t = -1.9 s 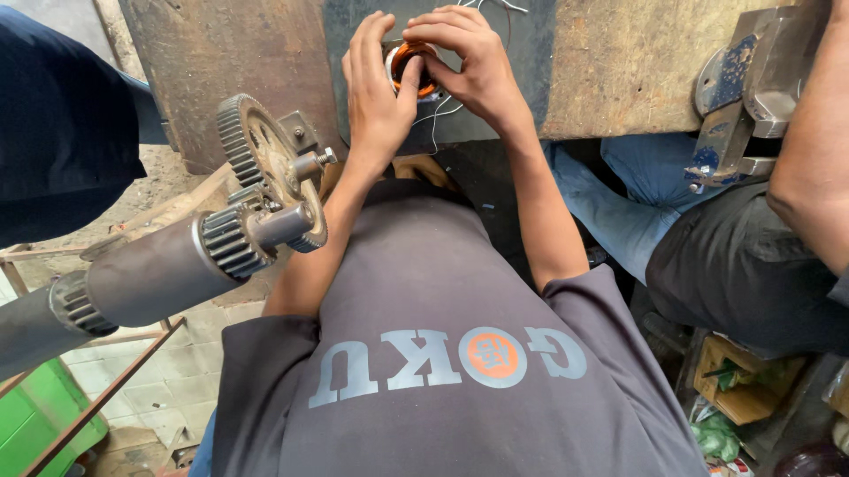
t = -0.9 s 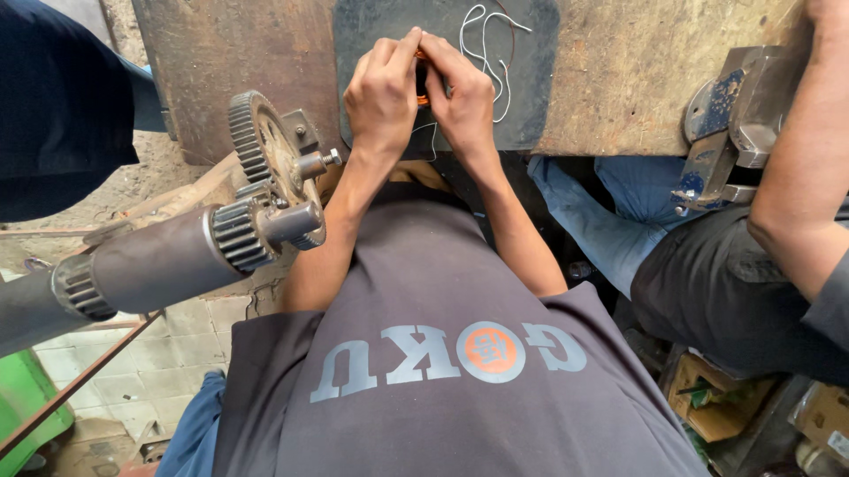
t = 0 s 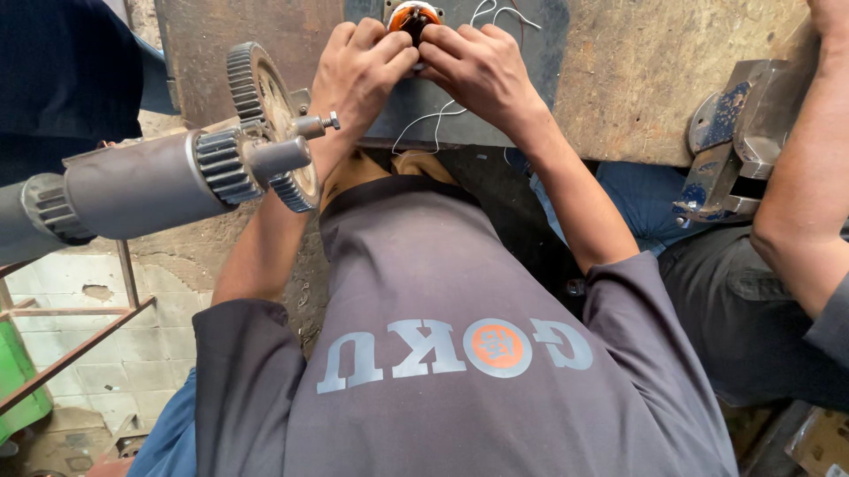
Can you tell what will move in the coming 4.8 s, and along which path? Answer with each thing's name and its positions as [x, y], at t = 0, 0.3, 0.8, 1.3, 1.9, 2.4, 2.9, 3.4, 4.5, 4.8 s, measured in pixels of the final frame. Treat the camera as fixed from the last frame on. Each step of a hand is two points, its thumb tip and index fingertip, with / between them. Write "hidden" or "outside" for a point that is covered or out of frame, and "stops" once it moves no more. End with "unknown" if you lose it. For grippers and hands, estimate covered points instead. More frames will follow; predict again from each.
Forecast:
copper-wound motor stator: [415, 29] [417, 27] [417, 29] [419, 25] [436, 45] [443, 40] [444, 38] [433, 50] stops
left hand: [400, 63]/[405, 48] [405, 64]/[410, 47] [417, 61]/[413, 41] outside [411, 100]/[406, 75] [432, 75]/[438, 58] [433, 72]/[441, 52] [429, 40]/outside unknown
right hand: [422, 71]/[426, 49] [426, 64]/[429, 46] [423, 63]/[430, 41] [447, 63]/[450, 38] outside [453, 82]/[455, 54] [451, 71]/[457, 57] [505, 42]/[511, 22] unknown

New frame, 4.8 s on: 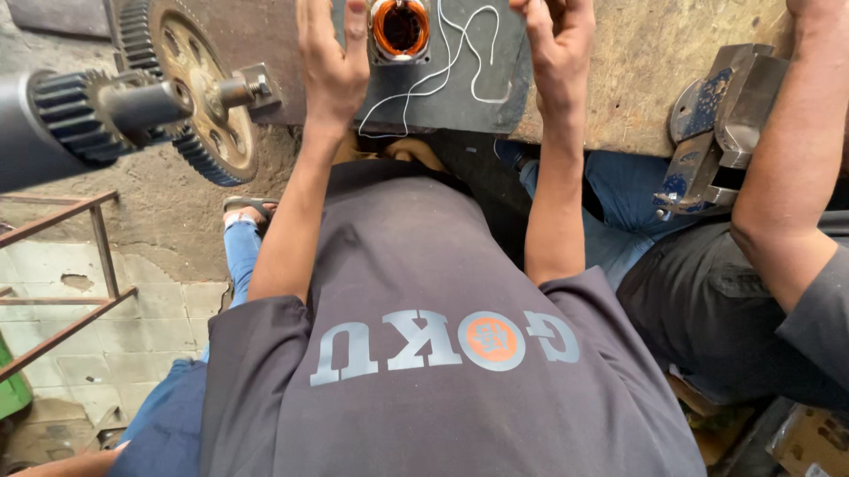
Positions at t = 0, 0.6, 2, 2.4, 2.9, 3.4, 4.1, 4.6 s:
copper-wound motor stator: [399, 29] [398, 7] [402, 3] [402, 3] [402, 3] [412, 61] [417, 76] [413, 47]
white lacing string: [448, 64] [448, 64] [460, 210] [430, 94] [471, 123] [495, 105] [511, 91] [503, 87]
right hand: [532, 1]/[529, 13] [400, 40]/[401, 9] [515, 226]/[514, 219] [419, 122]/[428, 104] [462, 81]/[458, 76] [450, 84]/[442, 83] [485, 65]/[485, 52] [484, 62]/[485, 46]

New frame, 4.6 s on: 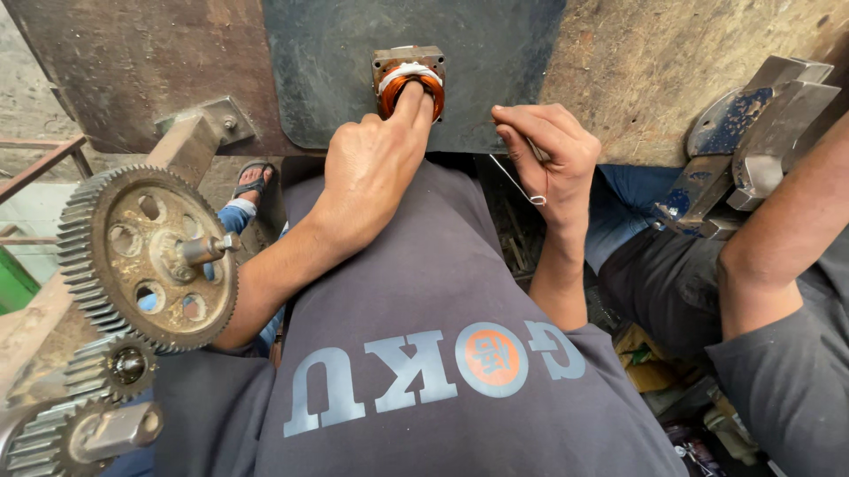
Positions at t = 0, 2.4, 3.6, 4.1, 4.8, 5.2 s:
copper-wound motor stator: [409, 82] [424, 97] [424, 97] [423, 99] [422, 92] [419, 90]
white lacing string: [520, 186] [481, 191] [465, 198] [458, 189] stops
left hand: [400, 131]/[409, 96] [409, 115]/[404, 93] [409, 165]/[381, 124] [419, 158]/[403, 88] [402, 157]/[418, 138] [412, 152]/[407, 139]
right hand: [499, 123]/[503, 107] [505, 150]/[481, 127] [457, 160]/[465, 145] [446, 143]/[455, 130] [439, 142]/[444, 127] [439, 144]/[436, 118]

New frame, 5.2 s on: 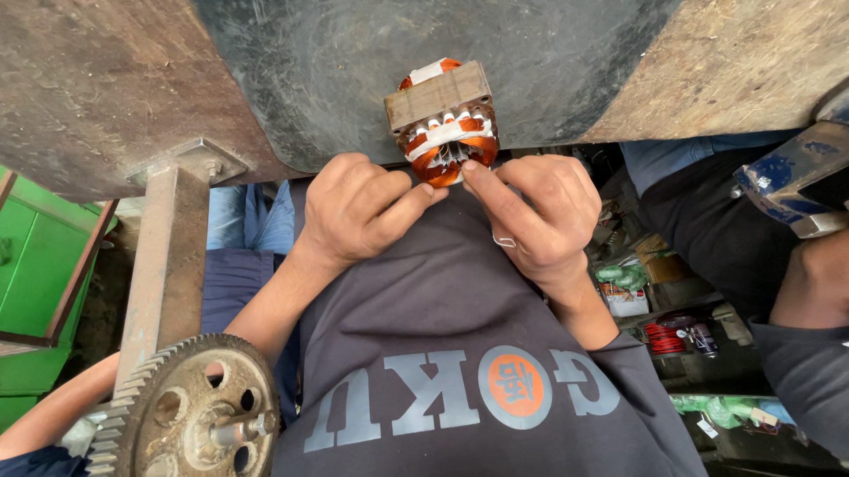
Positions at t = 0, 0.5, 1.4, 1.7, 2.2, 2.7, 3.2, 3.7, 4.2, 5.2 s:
copper-wound motor stator: [442, 123] [442, 151] [493, 238] stops
white lacing string: [503, 240] [492, 227] [448, 253] [481, 261] [481, 247] [486, 246] [492, 288] [510, 298] [484, 285] [511, 339]
left hand: [436, 188]/[430, 188] [409, 200]/[438, 200] [446, 304]/[463, 291] [463, 302]/[472, 283] [467, 295]/[472, 276] [473, 284]/[477, 267] [496, 318]/[535, 326] [529, 362]/[527, 372] [458, 349]/[439, 336] [507, 347]/[498, 357]
right hand: [475, 189]/[470, 166] [458, 183]/[463, 176] [460, 260]/[449, 251] [504, 263]/[474, 257] [506, 277]/[473, 273] [509, 261]/[480, 245] [485, 267]/[473, 253] [495, 256]/[490, 239] [495, 255]/[499, 246] [524, 325]/[536, 334]

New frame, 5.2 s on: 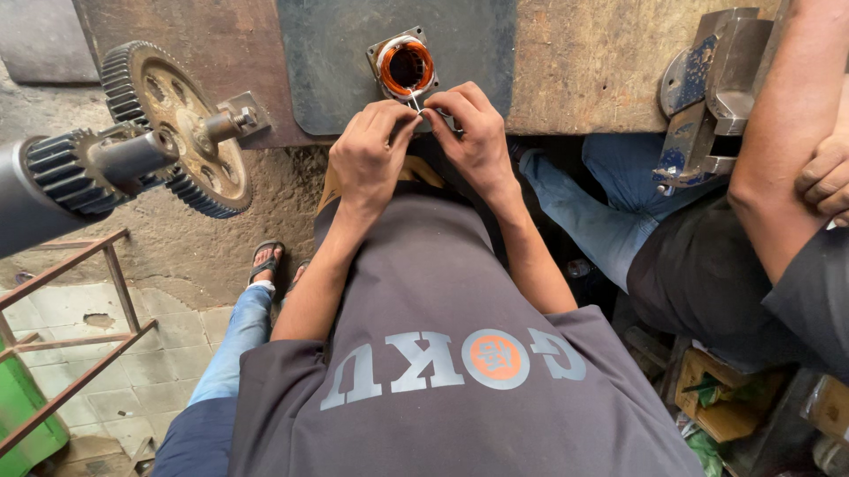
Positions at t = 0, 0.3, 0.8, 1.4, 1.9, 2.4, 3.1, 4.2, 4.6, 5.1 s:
white lacing string: [415, 103] [414, 96] [429, 115] [416, 93] [415, 93] [423, 86] [429, 91] [418, 64] [411, 78] [411, 91]
left hand: [417, 121]/[408, 114] [407, 125]/[397, 116] [408, 115]/[400, 109] [412, 121]/[410, 110] [413, 126]/[412, 113] [417, 111]/[413, 107] [399, 113]/[405, 106] [412, 110]/[405, 100] [407, 106]/[403, 97] [397, 111]/[399, 106]
right hand: [427, 113]/[430, 101] [427, 79]/[430, 70] [439, 142]/[437, 154] [419, 33]/[411, 56] [442, 3]/[429, 29] [430, 87]/[431, 77] [483, 43]/[452, 53] outside [418, 58]/[413, 49] [423, 87]/[411, 94]

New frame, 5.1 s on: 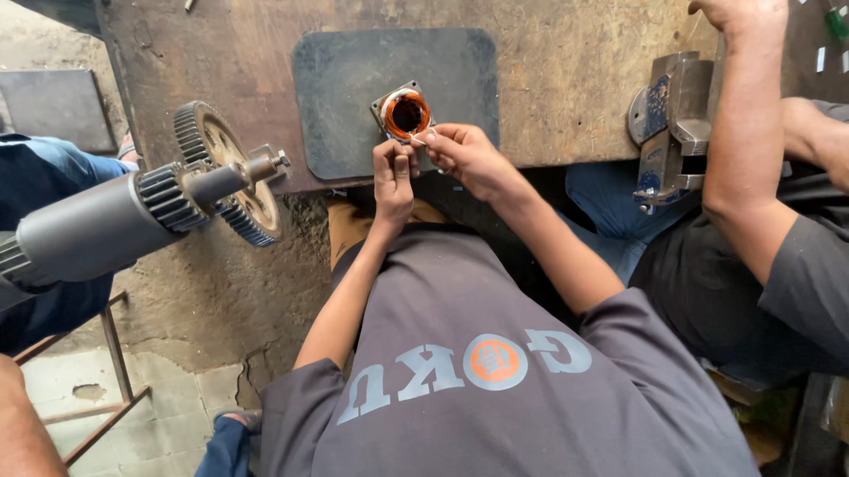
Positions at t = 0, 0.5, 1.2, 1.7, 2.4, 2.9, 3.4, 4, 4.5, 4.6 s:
copper-wound motor stator: [403, 113] [403, 113] [419, 115] [414, 114] [414, 118] [420, 117] [417, 117] [414, 111] stops
white lacing string: [415, 138] [419, 133] [441, 145] [439, 136] [439, 137] [440, 139] [440, 139] [423, 143] stops
left hand: [403, 154]/[405, 151] [418, 158]/[417, 147] [425, 144]/[428, 136] [422, 144]/[426, 130] [428, 149]/[425, 138] [421, 134]/[410, 133] [410, 148]/[414, 132] [410, 144]/[410, 128] stops
right hand: [425, 134]/[415, 140] [423, 151]/[418, 136] [437, 151]/[435, 147] [435, 146]/[441, 140] [437, 148]/[435, 147] [432, 147]/[437, 149] [427, 143]/[439, 150] [431, 153]/[418, 138] [420, 161]/[412, 139] [420, 166]/[412, 144]

